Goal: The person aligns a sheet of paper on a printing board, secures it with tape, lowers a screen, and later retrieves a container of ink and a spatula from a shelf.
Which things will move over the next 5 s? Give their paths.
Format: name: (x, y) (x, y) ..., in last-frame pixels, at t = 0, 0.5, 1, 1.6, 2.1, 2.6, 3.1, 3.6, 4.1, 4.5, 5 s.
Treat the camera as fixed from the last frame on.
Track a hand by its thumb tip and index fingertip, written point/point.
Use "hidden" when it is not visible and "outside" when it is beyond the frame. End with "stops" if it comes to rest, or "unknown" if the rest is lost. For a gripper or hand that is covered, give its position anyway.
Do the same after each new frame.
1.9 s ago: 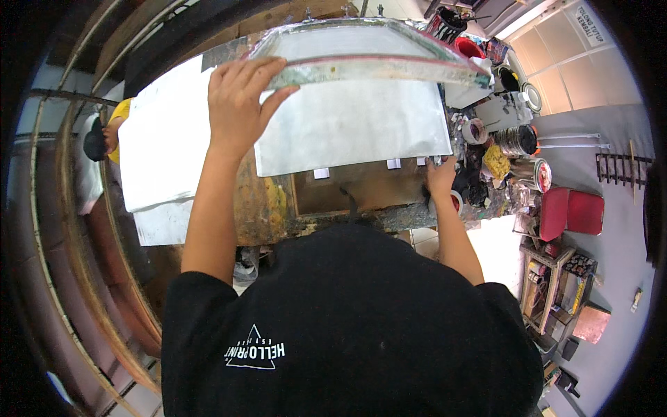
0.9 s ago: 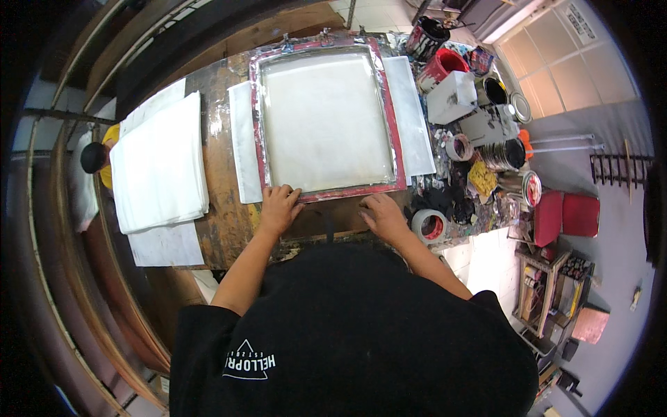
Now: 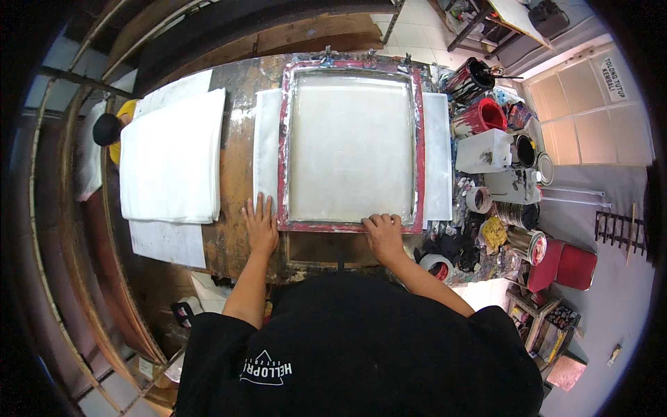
left hand: (273, 215)/(270, 196) (273, 214)/(270, 195) (267, 221)/(254, 202) (319, 262)/(304, 261) (336, 270)/(322, 260) (335, 267)/(318, 250) (324, 269)/(300, 241) (323, 279)/(306, 255) (450, 294)/(437, 289) (486, 278)/(477, 284) (519, 212)/(516, 222)
right hand: (370, 234)/(364, 221) (370, 233)/(364, 223) (363, 250)/(370, 230) (394, 268)/(398, 257) (388, 314)/(390, 310) (374, 340)/(376, 340) (423, 327)/(423, 327) (460, 327)/(458, 327) (523, 302)/(521, 302) (536, 273)/(536, 276) (554, 183)/(555, 184)

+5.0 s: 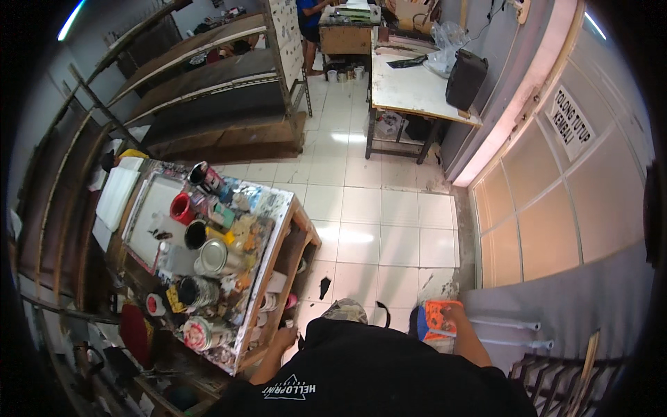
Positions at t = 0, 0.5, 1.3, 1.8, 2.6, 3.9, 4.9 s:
left hand: (296, 327)/(296, 338) (338, 173)/(335, 187) (309, 94)/(304, 103) (312, 55)/(313, 63) (297, 40)/(297, 44) (239, 38)/(239, 42) (233, 29)/(234, 31)
right hand: (440, 312)/(444, 313) (428, 224)/(430, 228) (342, 90)/(349, 98) (338, 63)/(341, 72) (298, 53)/(300, 55) (266, 44)/(270, 46) (260, 36)/(262, 36)

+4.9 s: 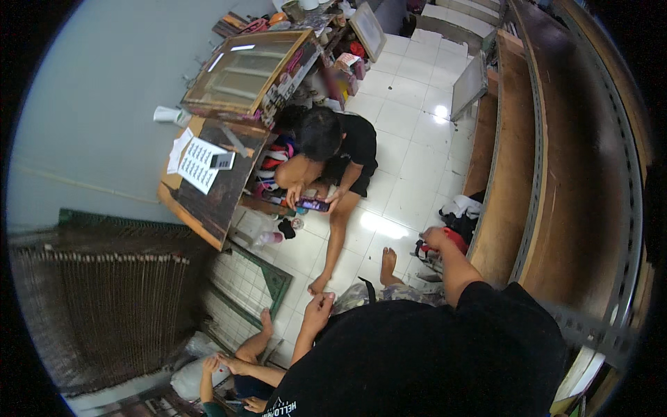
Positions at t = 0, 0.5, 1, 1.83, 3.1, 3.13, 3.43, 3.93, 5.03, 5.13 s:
white ink tub with black smears: hidden hidden hidden hidden hidden hidden (313, 46) (313, 46) (369, 42) (375, 39)
left hand: (333, 294)/(334, 298) (372, 152)/(365, 162) (383, 90)/(375, 102) (353, 64)/(356, 78) (433, 20)/(436, 25) (431, 21)/(434, 26) (410, 29)/(418, 31) (406, 38)/(408, 36) (395, 45)/(386, 47) (391, 46)/(379, 46)
right hand: (422, 240)/(427, 238) (448, 189)/(452, 195) (458, 154)/(460, 156) (400, 34)/(404, 35) (416, 17)/(414, 18) (416, 19)/(414, 20) (388, 41)/(387, 41) (316, 42)/(304, 38) (371, 32)/(347, 35) (376, 29)/(352, 33)

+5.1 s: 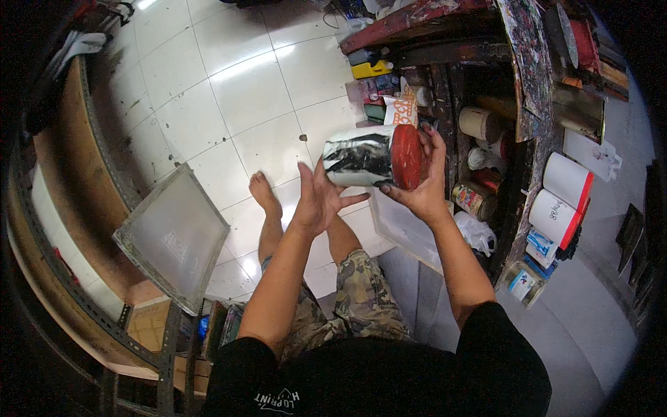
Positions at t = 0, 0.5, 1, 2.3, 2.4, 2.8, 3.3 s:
white ink tub with black smears: (362, 156) (365, 175) (386, 247) (487, 336) (455, 286) (501, 319) (482, 319)
red ink tub lid: (407, 156) (419, 164) (470, 237) (531, 392) (551, 389) (580, 410) (568, 409)
left hand: (303, 161)/(344, 153) (334, 180)/(330, 138) (306, 206)/(373, 170) (460, 283)/(479, 250) (465, 280)/(491, 265) (523, 315)/(546, 296) (498, 303)/(520, 298)
right hand: (379, 188)/(427, 125) (413, 161)/(427, 129) (441, 341)/(525, 270) (485, 402)/(562, 395) (500, 407)/(583, 383) unknown

